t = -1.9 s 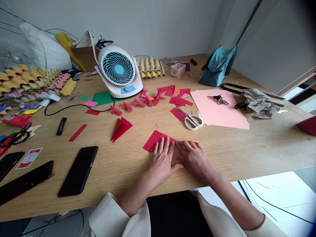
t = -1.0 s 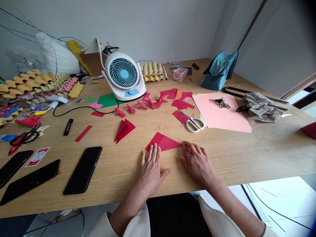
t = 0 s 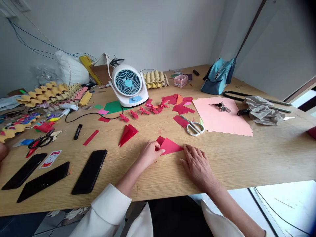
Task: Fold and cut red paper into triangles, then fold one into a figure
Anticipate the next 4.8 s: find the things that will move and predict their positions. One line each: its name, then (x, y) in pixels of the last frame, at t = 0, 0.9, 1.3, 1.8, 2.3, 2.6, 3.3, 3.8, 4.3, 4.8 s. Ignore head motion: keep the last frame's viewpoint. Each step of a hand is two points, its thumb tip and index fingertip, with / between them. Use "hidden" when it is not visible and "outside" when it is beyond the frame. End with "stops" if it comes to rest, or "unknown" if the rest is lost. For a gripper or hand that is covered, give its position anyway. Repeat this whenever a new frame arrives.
folded red paper triangle: (168, 145) (160, 122) (155, 127) (160, 126) (157, 128) (155, 127) (149, 129) (150, 132) (148, 128) (147, 126)
white-handled scissors: (192, 125) (192, 125) (192, 125) (192, 125) (192, 125) (192, 125) (192, 125) (194, 122) (196, 110) (189, 114)
red rectangular paper scrap: (181, 121) (181, 121) (181, 121) (181, 121) (181, 121) (181, 121) (181, 121) (181, 121) (189, 118) (182, 126)
left hand: (163, 150)/(160, 150) (149, 123)/(143, 115) (151, 128)/(150, 132) (160, 135)/(158, 138) (149, 129)/(148, 132) (144, 126)/(142, 129) (144, 127)/(143, 126) (145, 128)/(146, 126) (144, 128)/(144, 121) (142, 127)/(143, 122)
right hand: (183, 158)/(183, 146) (165, 130)/(171, 131) (158, 138)/(162, 138) (157, 140)/(162, 143) (157, 142)/(166, 145) (157, 143)/(165, 146) (177, 131)/(176, 130) (195, 124)/(199, 125) (198, 117)/(200, 114) (185, 118)/(187, 119)

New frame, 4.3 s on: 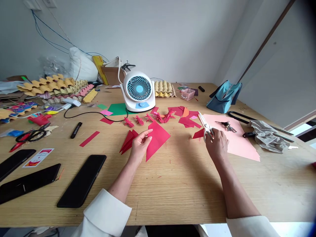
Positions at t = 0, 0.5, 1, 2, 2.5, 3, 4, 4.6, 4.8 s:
folded red paper triangle: (157, 138) (156, 136) (150, 132) (154, 138) (154, 138) (153, 138) (156, 140) (158, 142) (158, 142)
white-handled scissors: (206, 126) (202, 130) (173, 155) (173, 155) (172, 155) stops
red rectangular paper scrap: (198, 134) (193, 140) stops
left hand: (153, 137)/(152, 130) (151, 136)/(152, 131) (147, 135)/(146, 126) (152, 139)/(151, 128) (151, 139)/(150, 128) (151, 139)/(150, 128) (154, 140)/(153, 129) (157, 142)/(155, 129) (158, 142)/(156, 130)
right hand: (208, 134)/(210, 131) (197, 133)/(197, 134) (171, 160)/(175, 165) (170, 159)/(173, 167) (169, 159)/(173, 166) (169, 160)/(174, 166) (169, 159)/(175, 165) (169, 157)/(173, 164) (169, 157)/(173, 164)

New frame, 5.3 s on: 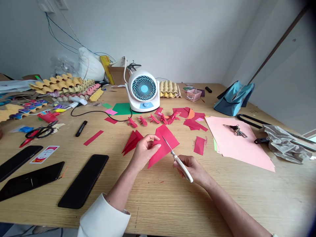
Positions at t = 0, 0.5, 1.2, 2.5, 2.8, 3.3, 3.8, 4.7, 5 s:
folded red paper triangle: (162, 145) (164, 150) (163, 152) (162, 159) (162, 160) (162, 159) (164, 160) (172, 165) (171, 166)
white-handled scissors: (176, 157) (177, 157) (176, 157) (175, 158) (175, 157) (186, 146) (196, 146) stops
red paper offcut strip: hidden hidden hidden (172, 142) (171, 140) (166, 140) stops
left hand: (161, 145)/(159, 141) (164, 148)/(164, 143) (163, 146)/(163, 143) (164, 147)/(165, 146) (165, 147)/(166, 147) (162, 146)/(163, 144) (163, 146)/(166, 144) (168, 147)/(165, 150) (166, 147)/(163, 151)
right hand: (172, 162)/(178, 170) (173, 162)/(177, 169) (173, 162)/(179, 169) (172, 163)/(178, 169) (173, 162)/(180, 169) (185, 152)/(189, 156) (196, 148)/(199, 148) (171, 162)/(178, 167) (170, 165)/(178, 169)

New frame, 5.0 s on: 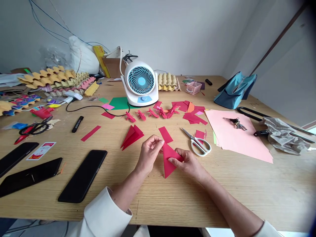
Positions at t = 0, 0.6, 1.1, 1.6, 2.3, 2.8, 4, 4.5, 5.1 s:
white-handled scissors: (196, 142) (196, 142) (195, 141) (190, 145) (179, 155) (179, 154) stops
left hand: (165, 141)/(162, 145) (168, 144)/(164, 145) (165, 143)/(167, 140) stops
right hand: (169, 159)/(177, 163) (173, 153)/(177, 158) (196, 143)/(201, 144) unknown

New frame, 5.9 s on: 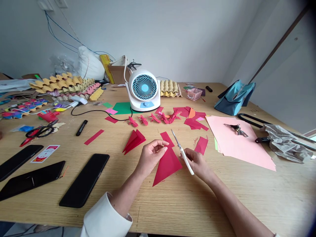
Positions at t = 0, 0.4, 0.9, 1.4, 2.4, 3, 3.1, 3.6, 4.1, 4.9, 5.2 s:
folded red paper triangle: (167, 165) (167, 159) (170, 151) (175, 149) (131, 131) (133, 139) (134, 138) (134, 138) (125, 144) (128, 140) (128, 140)
white-handled scissors: (183, 153) (197, 145) (199, 148) stops
red paper offcut strip: (167, 139) (167, 139) (167, 139) (167, 139) (167, 139) (167, 139) (167, 139) (162, 141) (159, 142) (157, 152) (161, 152)
left hand: (167, 148)/(168, 145) (165, 145)/(162, 138) (162, 142)/(158, 143) (177, 155)/(173, 156) (127, 129)/(127, 125) (126, 138)/(130, 135) (127, 138)/(130, 136) (129, 136)/(129, 132) (141, 136)/(144, 132) (161, 144)/(160, 142) (163, 146)/(162, 142)
right hand: (179, 156)/(185, 161) (196, 148)/(200, 150) (190, 146)/(188, 148) (172, 162)/(174, 166) (170, 165)/(172, 173) (173, 162)/(173, 166) (174, 159)/(173, 161) (166, 146)/(169, 143) (168, 144)/(168, 144) (163, 155)/(165, 154) (164, 152)/(167, 155)

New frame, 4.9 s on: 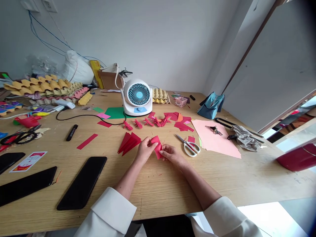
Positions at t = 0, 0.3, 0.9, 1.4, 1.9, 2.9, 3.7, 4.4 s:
white-handled scissors: (188, 145) (188, 145) (188, 145) (188, 145) (188, 145) (196, 141) (188, 128) (207, 139)
red paper offcut strip: (157, 147) (160, 147) (158, 147) (172, 135) (183, 125) hidden hidden hidden
red rectangular paper scrap: (191, 140) (191, 140) (191, 140) (191, 140) (191, 140) (191, 143) (183, 128) (183, 129)
left hand: (157, 143)/(156, 142) (159, 145)/(157, 142) (162, 146)/(159, 147) (151, 138)/(149, 139) (154, 140)/(153, 142) (158, 145)/(158, 148) (158, 146)/(159, 148) (139, 136)/(140, 132)
right hand: (160, 151)/(161, 151) (161, 148)/(162, 152) (161, 150)/(162, 155) (176, 139)/(177, 143) (188, 129)/(188, 129) (195, 143)/(196, 143) (190, 131)/(190, 131) (206, 141)/(211, 142)

